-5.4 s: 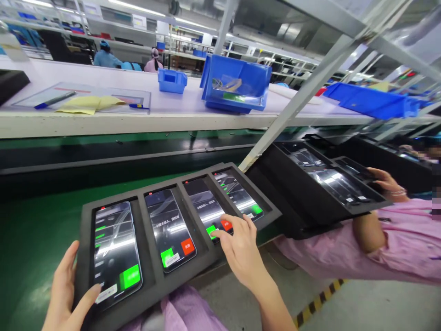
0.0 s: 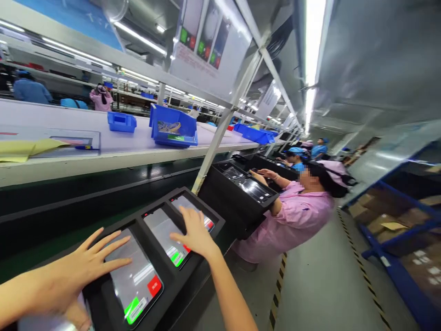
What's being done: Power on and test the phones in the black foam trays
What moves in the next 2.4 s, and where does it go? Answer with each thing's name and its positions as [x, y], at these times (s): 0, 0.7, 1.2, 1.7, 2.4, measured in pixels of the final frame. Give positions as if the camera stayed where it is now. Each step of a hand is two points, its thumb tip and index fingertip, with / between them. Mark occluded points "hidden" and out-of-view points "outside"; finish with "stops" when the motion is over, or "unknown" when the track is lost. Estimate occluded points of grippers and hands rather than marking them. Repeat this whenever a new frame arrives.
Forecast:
right hand: [173, 234]/[182, 208] [193, 259]/[187, 250] [138, 328]/[131, 311] [142, 287]/[131, 284] [145, 272]/[133, 276]

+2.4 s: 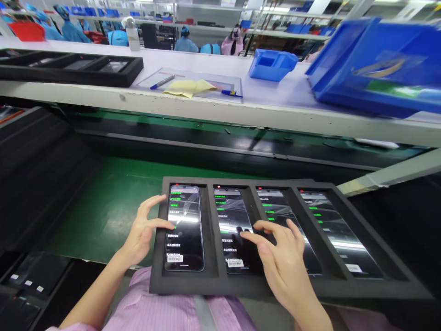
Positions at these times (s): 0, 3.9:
left hand: [150, 231]/[173, 229] [154, 281]/[179, 253]
right hand: [259, 244]/[241, 235] [300, 283]/[272, 259]

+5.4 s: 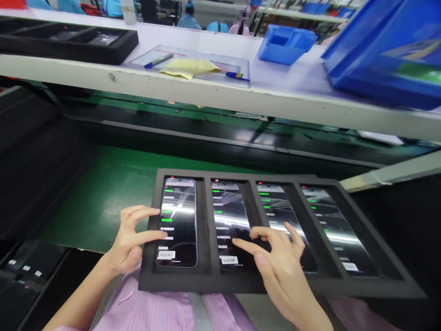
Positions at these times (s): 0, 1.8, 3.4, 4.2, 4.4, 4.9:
right hand: [258, 252]/[234, 241] [383, 257]/[335, 245] [346, 250]/[311, 234] [340, 253]/[306, 242] [318, 237]/[292, 228] [383, 232]/[349, 225]

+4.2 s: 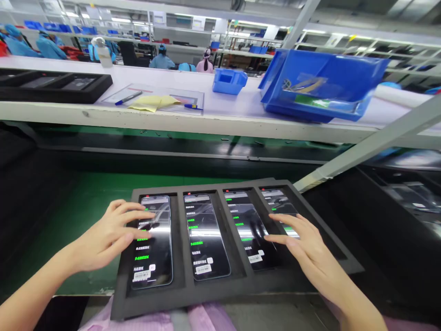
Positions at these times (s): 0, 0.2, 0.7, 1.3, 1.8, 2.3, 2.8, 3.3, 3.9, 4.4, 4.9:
left hand: [132, 233]/[153, 238] [134, 228]/[146, 230] [187, 200]/[187, 197] [133, 250]/[128, 214] [136, 249]/[126, 213] [136, 240]/[127, 213] [136, 242]/[126, 213] [143, 260]/[127, 224] [138, 256]/[128, 224] [137, 255]/[127, 219] [135, 252]/[127, 219]
right hand: [286, 242]/[265, 239] [272, 232]/[256, 229] [318, 220]/[301, 219] [227, 262]/[210, 250] [222, 256]/[207, 248] [284, 250]/[261, 238] [323, 252]/[298, 236] [341, 272]/[310, 251] [275, 275]/[250, 258] [222, 273]/[204, 259] [240, 268]/[220, 253]

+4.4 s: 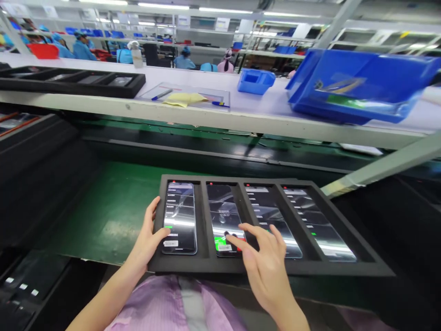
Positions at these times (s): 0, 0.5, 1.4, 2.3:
right hand: [245, 251]/[227, 239] [262, 248]/[242, 235] [351, 254]/[323, 242] [364, 264]/[333, 247]

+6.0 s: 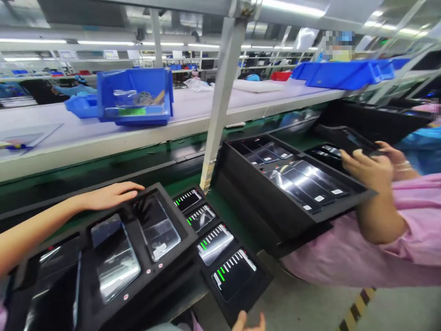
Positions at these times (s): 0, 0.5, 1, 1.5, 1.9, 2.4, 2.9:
black foam tray with four phones: [88, 271] [89, 274] [96, 271] [84, 275] [89, 276] [78, 280] [67, 281]
left hand: [138, 194]/[144, 189] outside/[7, 317] outside/[8, 318] [33, 297]/[58, 273] [68, 274]/[74, 268] [47, 281]/[69, 264] outside/[42, 324]

